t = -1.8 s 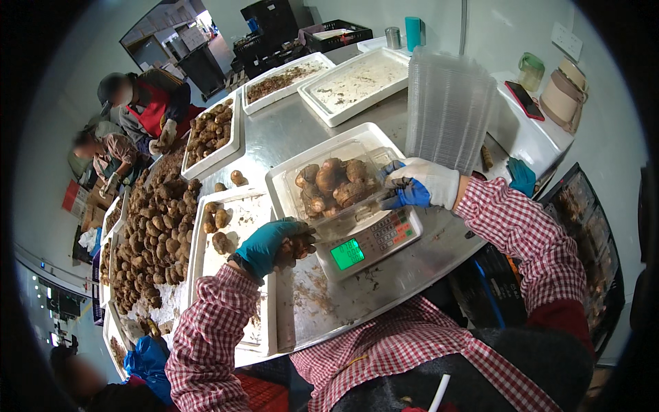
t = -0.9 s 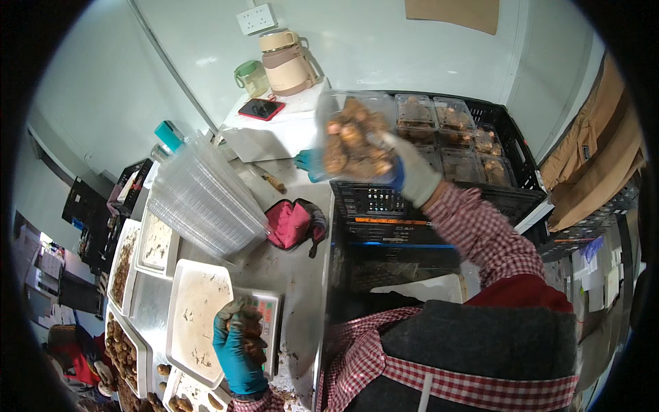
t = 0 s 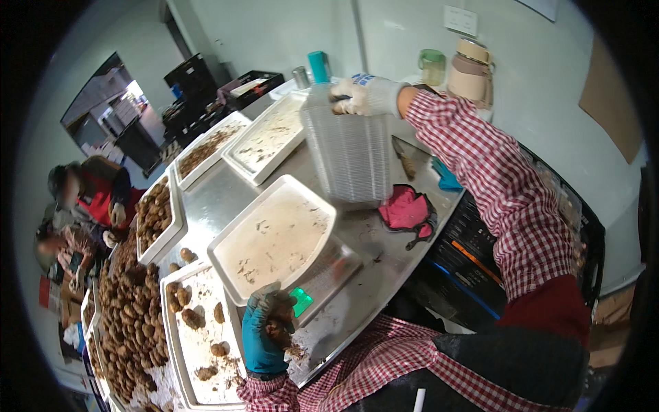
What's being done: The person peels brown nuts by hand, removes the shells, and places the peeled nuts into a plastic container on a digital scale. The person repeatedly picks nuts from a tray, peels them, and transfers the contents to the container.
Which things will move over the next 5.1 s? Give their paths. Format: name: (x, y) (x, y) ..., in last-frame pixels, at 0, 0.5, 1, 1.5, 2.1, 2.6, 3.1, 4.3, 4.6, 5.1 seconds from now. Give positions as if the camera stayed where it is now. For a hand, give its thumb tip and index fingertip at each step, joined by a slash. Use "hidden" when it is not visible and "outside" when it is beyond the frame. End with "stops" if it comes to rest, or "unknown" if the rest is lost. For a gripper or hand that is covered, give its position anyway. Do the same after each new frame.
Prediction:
clear plastic clamshell box: hidden hidden (269, 198) (273, 250) (265, 246) stops
pair of brown taro roots: (278, 328) (280, 346) (235, 315) (256, 264) (250, 261) stops
large brown taro root: (193, 318) (193, 318) (193, 318) (193, 318) (193, 318) (193, 315) (214, 339) (270, 221) (260, 262) (261, 265)
oblong brown taro root: (219, 312) (219, 312) (219, 312) (219, 312) (219, 312) (219, 312) (219, 312) (219, 312) (219, 306) (237, 341)
left hand: (263, 299)/(276, 289) (258, 327)/(270, 318) (225, 305)/(224, 285) (246, 253)/(236, 241) (252, 352)/(251, 343) (202, 313)/(186, 314) (209, 344)/(211, 330) (220, 321)/(210, 309) (223, 307)/(221, 303) (237, 352)/(233, 324)
right hand: (336, 108)/(335, 97) (342, 89)/(344, 90) (285, 228)/(281, 219) (305, 279)/(284, 265) (288, 293)/(268, 279) (261, 308)/(245, 292) (240, 345)/(220, 328) (262, 228)/(254, 209) (252, 261)/(251, 252) (243, 344)/(212, 325)

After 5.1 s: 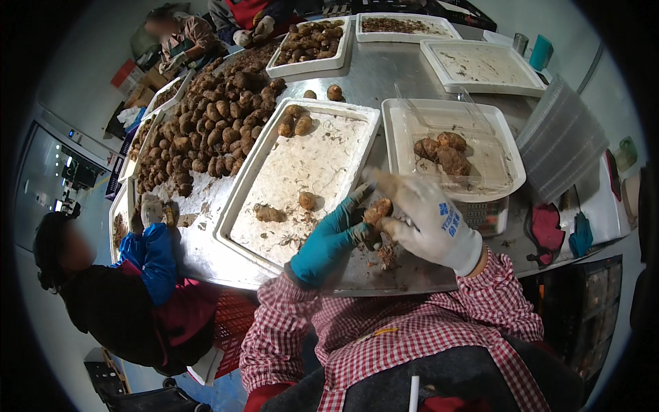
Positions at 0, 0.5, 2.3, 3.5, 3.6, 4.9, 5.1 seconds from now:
oblong brown taro root: (378, 211) (387, 225) hidden (393, 233) (395, 233) (472, 163) (472, 163)
knobbly elongated taro root: (269, 213) (269, 213) (305, 221) (377, 232) (379, 233) (426, 164) (426, 164)
small round taro root: (307, 200) (307, 200) (306, 204) (370, 209) (373, 209) (474, 145) (474, 145)
left hand: (371, 222)/(372, 189) (220, 286)/(233, 268) (297, 225)/(307, 208) (296, 194)/(317, 196) (301, 192)/(321, 195) (310, 138)/(284, 109) (316, 132)/(297, 102)
right hand: (385, 220)/(373, 175) (390, 208)/(380, 188) (329, 215)/(332, 216) (384, 193)/(359, 191) (389, 194)/(365, 191) (428, 211)/(414, 192) (419, 226)/(406, 208)

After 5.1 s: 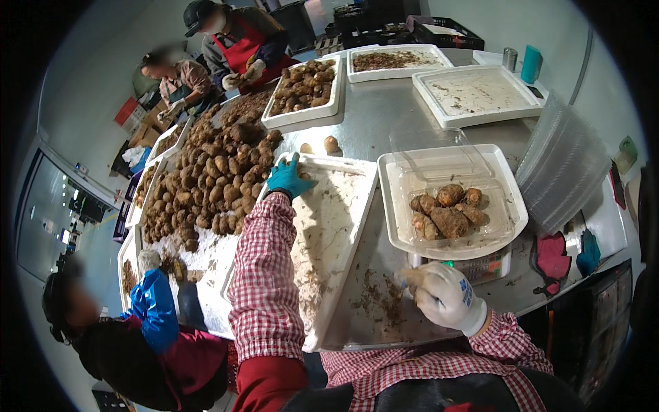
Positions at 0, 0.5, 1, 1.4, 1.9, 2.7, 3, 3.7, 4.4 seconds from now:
round brown taro root: (296, 172) (304, 180) (312, 189) (377, 278) (417, 283) (460, 199) stops
oval brown taro root: hidden hidden hidden (352, 292) (387, 307) (403, 292) (418, 298) (445, 269) (429, 185)
pale-tipped taro root: hidden hidden hidden (365, 315) (396, 340) (407, 331) (410, 334) (409, 325) (420, 296)
left hand: (316, 184)/(295, 154) (303, 190)/(299, 175) (297, 182)/(315, 184) (342, 275)/(372, 266) (382, 298)/(408, 284) (381, 269)/(424, 261) (401, 276)/(424, 278) (410, 284)/(416, 268) (401, 287)/(404, 260)
right hand: (419, 288)/(405, 274) (392, 305)/(386, 298) (395, 297)/(380, 282) (403, 293)/(401, 257) (442, 271)/(427, 263) (476, 264)/(463, 252) (425, 313)/(419, 280) (467, 276)/(454, 254) (422, 315)/(419, 273)

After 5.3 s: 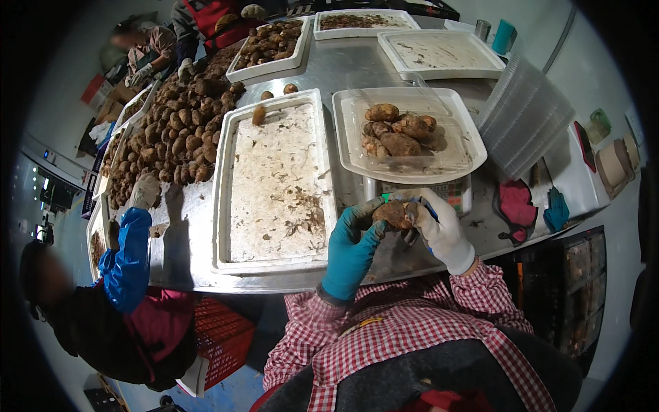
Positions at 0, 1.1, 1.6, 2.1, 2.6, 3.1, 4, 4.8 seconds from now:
white foam tray: (275, 185) (256, 215) stops
pale-tipped taro root: (396, 214) (438, 143) stops
long brown taro root: (258, 115) (258, 115) (255, 151) (265, 134) (278, 113) (315, 232) (361, 281) (361, 283)
round brown taro root: (290, 89) (290, 89) (290, 89) (294, 87) (289, 77) (335, 182) (373, 229) (377, 227)
left hand: (382, 222)/(377, 202) (258, 294)/(252, 298) (260, 150)/(243, 153) (301, 98)/(286, 80) (269, 91)/(292, 88) (321, 189)/(331, 180) (367, 238)/(365, 218) (371, 243)/(359, 207)
right hand: (413, 205)/(398, 195) (463, 154)/(458, 134) (414, 211)/(403, 190) (424, 200)/(419, 182) (397, 212)/(387, 195) (374, 209)/(365, 182) (383, 238)/(379, 208) (379, 239)/(377, 203)

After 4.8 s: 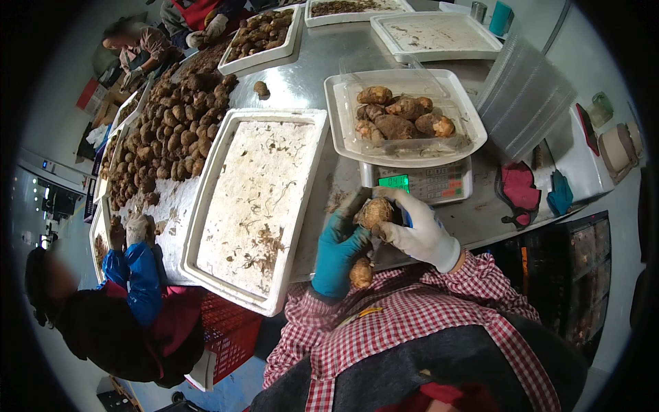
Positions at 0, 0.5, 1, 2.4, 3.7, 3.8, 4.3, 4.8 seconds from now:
long brown taro root: (360, 272) (345, 231) (368, 215) (421, 96) stops
round brown taro root: (376, 213) (369, 100) (370, 116) stops
left hand: (370, 229)/(357, 193) (330, 208)/(330, 196) (346, 196)/(355, 179) (357, 215)/(350, 196) (383, 132)/(381, 103) (379, 130)/(373, 102) (347, 131)/(353, 118) (266, 88)/(254, 70)
right hand: (378, 226)/(375, 188) (390, 114)/(396, 92) (370, 233)/(364, 193) (450, 84)/(447, 68) (472, 144)/(468, 132) (466, 131)/(464, 123) (457, 131)/(454, 120) (418, 227)/(414, 214)

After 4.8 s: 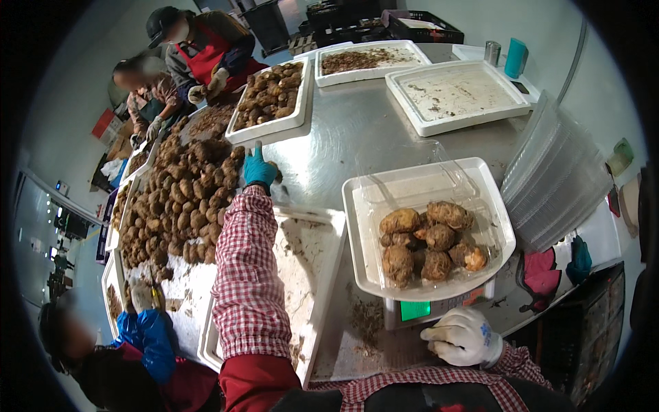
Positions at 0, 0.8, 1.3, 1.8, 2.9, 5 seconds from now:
small dark taro root: (273, 168) (287, 275) (290, 355) (285, 358) (286, 352) (280, 346)
small dark-handled knife: hidden hidden (309, 346) (305, 352) (298, 344) (297, 322)
left hand: (272, 164)/(258, 143) (284, 281)/(296, 258) (275, 358)/(302, 345) (279, 361)/(287, 343) (270, 350)/(294, 343) (260, 340)/(287, 340)
right hand: (433, 346)/(430, 339) (378, 333)/(361, 326) (303, 356)/(293, 340) (301, 365)/(304, 355) (294, 355)/(290, 343) (286, 332)/(290, 327)

